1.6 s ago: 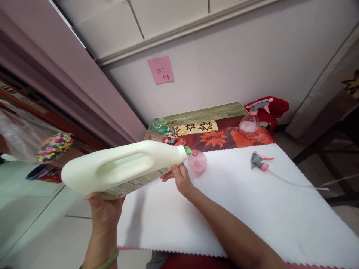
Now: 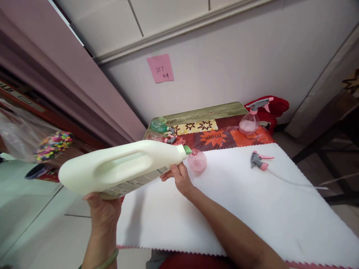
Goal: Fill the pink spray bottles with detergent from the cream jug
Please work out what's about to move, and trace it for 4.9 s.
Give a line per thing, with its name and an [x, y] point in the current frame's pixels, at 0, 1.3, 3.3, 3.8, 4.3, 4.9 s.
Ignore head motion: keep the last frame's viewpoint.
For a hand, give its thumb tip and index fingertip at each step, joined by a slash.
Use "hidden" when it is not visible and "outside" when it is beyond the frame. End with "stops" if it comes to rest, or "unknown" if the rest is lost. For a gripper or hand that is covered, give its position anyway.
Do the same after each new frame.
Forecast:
cream detergent jug: [123, 169] [124, 168] [127, 168] [135, 168] [134, 163] [124, 173]
right hand: [171, 164]/[167, 162] [171, 164]/[168, 161] [171, 164]/[168, 162] [142, 181]/[158, 153] [120, 187]/[134, 157] [123, 188]/[128, 156]

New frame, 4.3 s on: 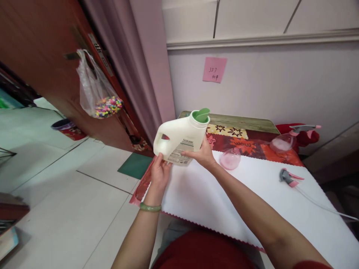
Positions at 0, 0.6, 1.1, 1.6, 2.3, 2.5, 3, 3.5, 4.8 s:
cream detergent jug: [181, 140] [166, 146] stops
translucent pink spray bottle: [230, 159] [230, 159] [230, 159] [229, 157] [228, 159] [228, 159] [232, 158] [239, 154] [242, 156]
grey and pink spray trigger head with tube: [288, 178] [288, 178] [288, 178] [285, 173] [318, 123] [296, 121] [268, 130] [264, 117] [276, 113]
left hand: [163, 151]/[165, 148] [184, 174]/[183, 173] [226, 172]/[219, 159] [242, 166]/[223, 144] [237, 166]/[225, 151] [236, 166]/[225, 151] [241, 164]/[231, 147] [229, 138]/[247, 146] [235, 138]/[263, 156]
right hand: [182, 153]/[192, 134] [172, 157]/[177, 133] [276, 185]/[274, 178] [292, 178]/[292, 175] [317, 124]/[308, 126] [295, 118]/[288, 120] [266, 129]/[263, 130] [273, 121]/[263, 118] [296, 116]/[278, 114]

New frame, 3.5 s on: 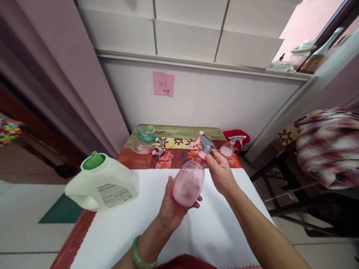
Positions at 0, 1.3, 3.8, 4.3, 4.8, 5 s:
translucent pink spray bottle: [188, 184] [190, 188] [183, 182] [185, 179] [188, 191] [186, 194]
grey and pink spray trigger head with tube: [204, 143] [211, 144] [214, 144] [218, 156] [222, 170] [213, 175]
left hand: [172, 174]/[193, 176] [178, 174]/[203, 191] [163, 193]/[157, 162] [174, 180]/[183, 171] [174, 174]/[196, 179] [178, 175]/[192, 178]
right hand: [206, 155]/[200, 149] [217, 157]/[206, 153] [214, 160]/[202, 154] unknown

